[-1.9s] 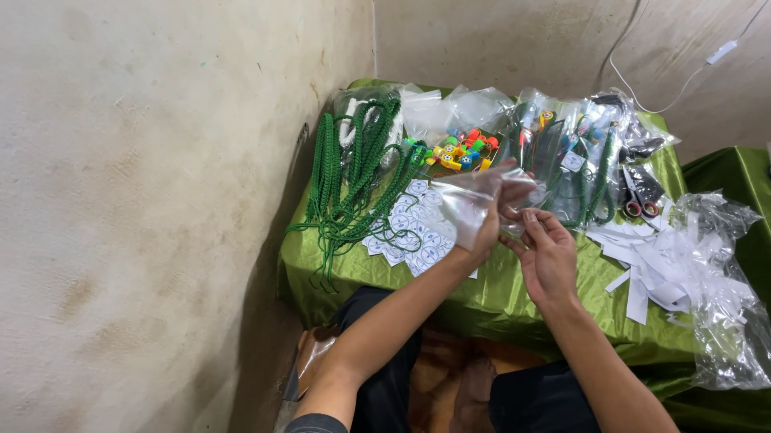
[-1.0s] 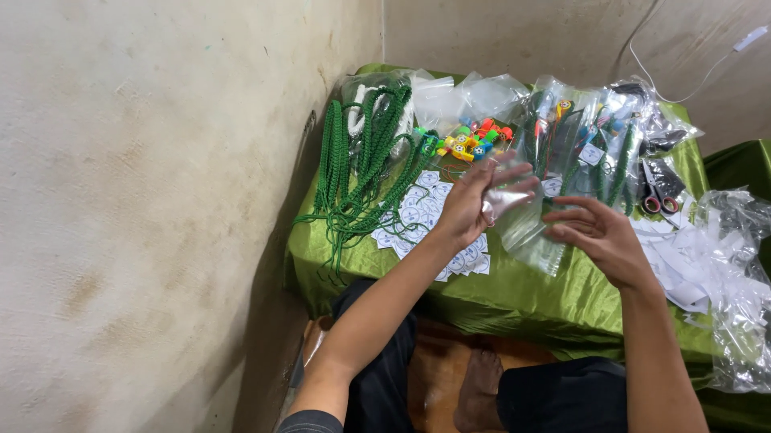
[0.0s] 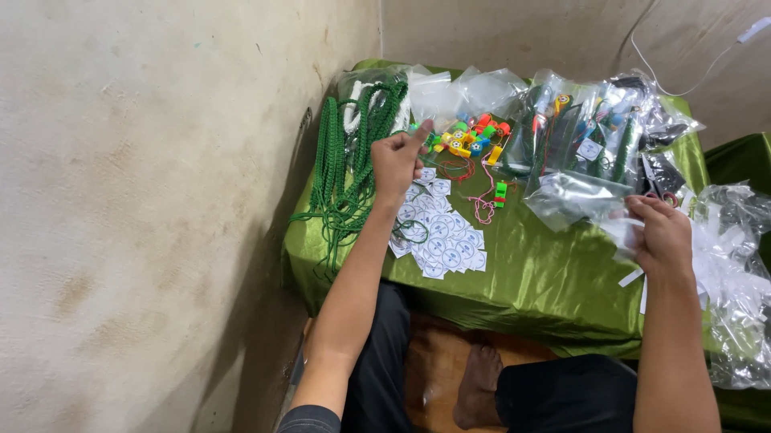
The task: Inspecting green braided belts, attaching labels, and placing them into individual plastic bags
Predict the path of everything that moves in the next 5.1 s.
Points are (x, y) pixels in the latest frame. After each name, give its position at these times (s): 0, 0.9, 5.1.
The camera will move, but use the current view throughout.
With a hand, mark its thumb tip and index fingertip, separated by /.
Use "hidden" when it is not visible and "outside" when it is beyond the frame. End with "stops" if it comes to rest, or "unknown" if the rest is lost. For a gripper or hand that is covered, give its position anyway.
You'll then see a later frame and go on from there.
left hand: (428, 126)/(421, 156) (375, 164)/(372, 147) (489, 32)/(478, 35)

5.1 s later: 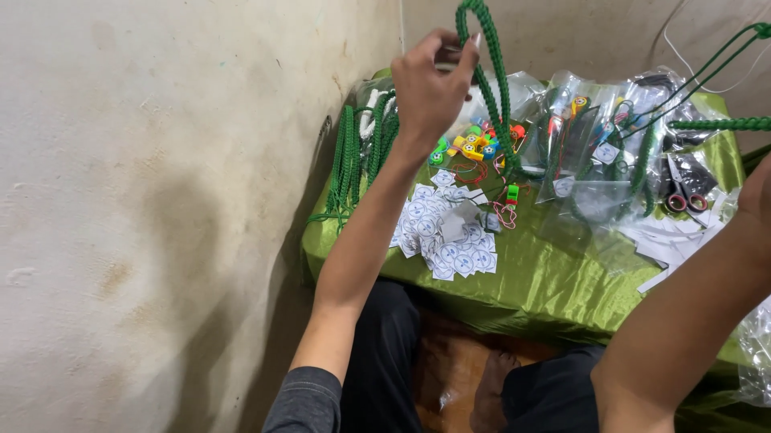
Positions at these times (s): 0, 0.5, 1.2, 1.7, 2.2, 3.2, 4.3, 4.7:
green braided belt: hidden hidden (738, 106) (748, 97) (697, 144) (549, 193) (517, 182) (516, 175)
green braided belt: (484, 42) (430, 87) (393, 118) (401, 132) (395, 136) (395, 136) (395, 136) hidden

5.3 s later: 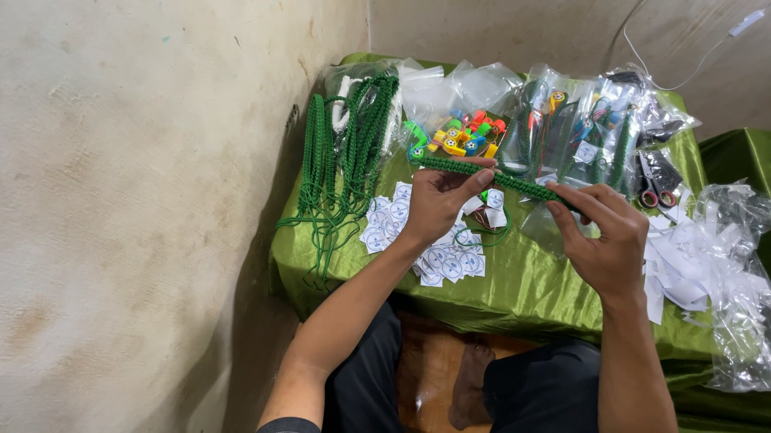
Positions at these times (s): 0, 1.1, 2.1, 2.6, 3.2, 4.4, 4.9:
green braided belt: (504, 179) (481, 172) (489, 170) (490, 172) (472, 168) (440, 164) (441, 161)
left hand: (486, 178)/(491, 162) (468, 175)/(473, 160) (459, 173)/(458, 156) (449, 162)/(465, 158) (407, 146)/(423, 142) (364, 128)/(376, 121) (363, 129)/(374, 117)
right hand: (549, 207)/(553, 184) (543, 227)/(557, 195) (582, 216)/(601, 200) (574, 221)/(589, 198) (586, 236)/(581, 214) (594, 279)/(584, 235) (604, 262)/(604, 228)

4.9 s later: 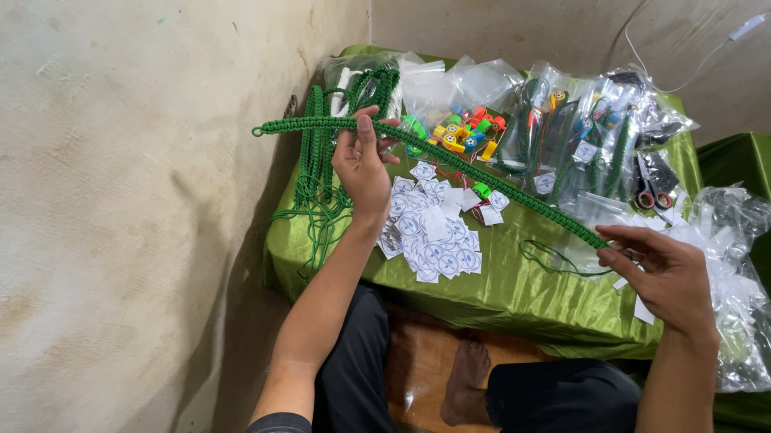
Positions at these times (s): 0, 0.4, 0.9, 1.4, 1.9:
green braided belt: (443, 156) (460, 175) (482, 189) (465, 199) (491, 184)
left hand: (365, 121)/(376, 110) (373, 124)/(381, 107) (438, 158)/(451, 159) (435, 164)/(469, 143) (400, 144)/(434, 139)
right hand: (603, 263)/(604, 229) (611, 257)/(607, 229) (558, 262)/(553, 229) (516, 243)/(512, 240) (574, 223)/(570, 210)

